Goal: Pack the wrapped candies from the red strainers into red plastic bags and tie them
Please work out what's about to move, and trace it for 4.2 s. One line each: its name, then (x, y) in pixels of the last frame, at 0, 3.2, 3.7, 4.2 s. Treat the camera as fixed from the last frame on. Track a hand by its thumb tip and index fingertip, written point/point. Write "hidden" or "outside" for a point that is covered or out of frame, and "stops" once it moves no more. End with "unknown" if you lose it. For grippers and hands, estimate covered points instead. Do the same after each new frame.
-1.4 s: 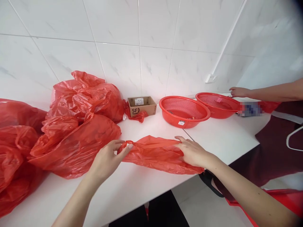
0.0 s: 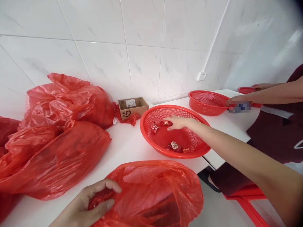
red plastic bag: (151, 194) (134, 189) stops
left hand: (118, 198)/(118, 196) (108, 188)/(103, 168) (107, 189)/(102, 169) (107, 190)/(102, 169)
right hand: (167, 128)/(163, 118) (163, 155)/(154, 149) (167, 137)/(164, 136) (168, 138)/(164, 134)

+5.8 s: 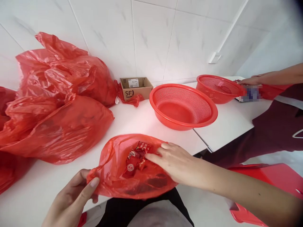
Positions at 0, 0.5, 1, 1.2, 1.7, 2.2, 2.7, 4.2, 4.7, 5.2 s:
red plastic bag: (135, 167) (129, 149) (132, 149) (133, 147) (138, 134) (135, 138) (144, 136) (131, 140) (137, 147) (120, 157)
right hand: (165, 166)/(149, 161) (188, 71)/(187, 69) (123, 86)/(114, 70) (137, 103)/(136, 94) (137, 102)/(128, 98) (148, 98)/(150, 107) (141, 91)/(143, 100) (136, 138)/(131, 127) (136, 133)/(136, 133) (132, 132)/(132, 128)

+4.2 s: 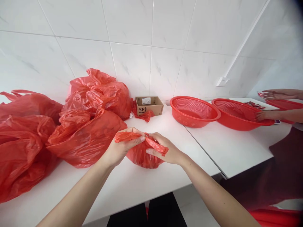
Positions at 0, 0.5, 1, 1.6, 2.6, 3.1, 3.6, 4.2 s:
red plastic bag: (144, 151) (149, 158) (136, 165) (142, 177) hidden hidden hidden hidden
red plastic bag: hidden hidden hidden hidden hidden hidden (66, 125) (111, 109)
left hand: (144, 138)/(144, 137) (147, 143)/(142, 141) (145, 144)/(147, 137) (147, 149)/(150, 148) unknown
right hand: (148, 150)/(144, 140) (149, 146)/(149, 146) (147, 144)/(146, 141) (158, 148)/(157, 151) (163, 163)/(164, 164) (161, 164)/(162, 166) (160, 163)/(160, 166) (155, 148)/(154, 143)

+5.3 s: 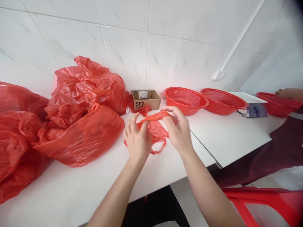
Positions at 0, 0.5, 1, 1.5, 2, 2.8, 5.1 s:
red plastic bag: (154, 129) (154, 132) (158, 141) (172, 176) (162, 183) (148, 175) (139, 181)
red plastic strainer: (186, 101) (186, 101) (186, 101) (188, 101) (183, 128) stops
red wrapped candy: hidden hidden hidden hidden (164, 124) (176, 116) hidden
left hand: (145, 131)/(149, 124) (134, 130)/(138, 138) (127, 143)/(132, 130) (134, 161)/(137, 149) (132, 161)/(133, 147) (122, 157)/(116, 142) (121, 171)/(116, 148)
right hand: (163, 115)/(161, 113) (174, 129)/(168, 125) (167, 140)/(163, 130) (181, 111)/(181, 110) (173, 133)/(167, 116) (177, 122)/(173, 119) (181, 144)/(177, 138)

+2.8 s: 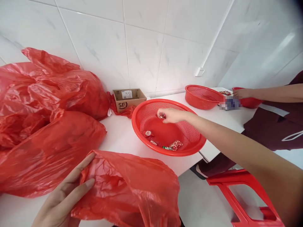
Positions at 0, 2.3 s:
red plastic bag: (133, 190) (118, 206)
left hand: (96, 177)/(92, 156) (92, 200)/(88, 166)
right hand: (164, 123)/(159, 120) (169, 145)/(165, 139)

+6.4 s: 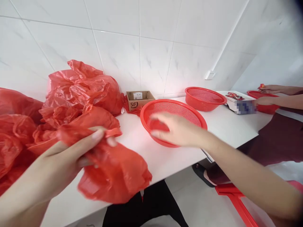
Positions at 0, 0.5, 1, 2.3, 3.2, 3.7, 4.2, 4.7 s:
red plastic bag: (114, 172) (112, 180) (115, 172) (135, 142) (129, 155) (134, 158) (126, 156) (98, 166)
red plastic strainer: (173, 122) (174, 122) (206, 97) stops
left hand: (104, 133)/(106, 142) (107, 135)/(112, 146) (120, 120)/(109, 139) (114, 148)/(119, 154) (128, 132)/(133, 132) (128, 142)/(125, 135) (125, 138)/(129, 135) (86, 119)/(92, 128)
right hand: (151, 137)/(148, 123) (167, 140)/(161, 132) (129, 122)/(128, 116) (149, 116)/(150, 121) (137, 123)/(138, 119) (134, 145)/(129, 129) (133, 137)/(132, 140) (132, 146)/(131, 152)

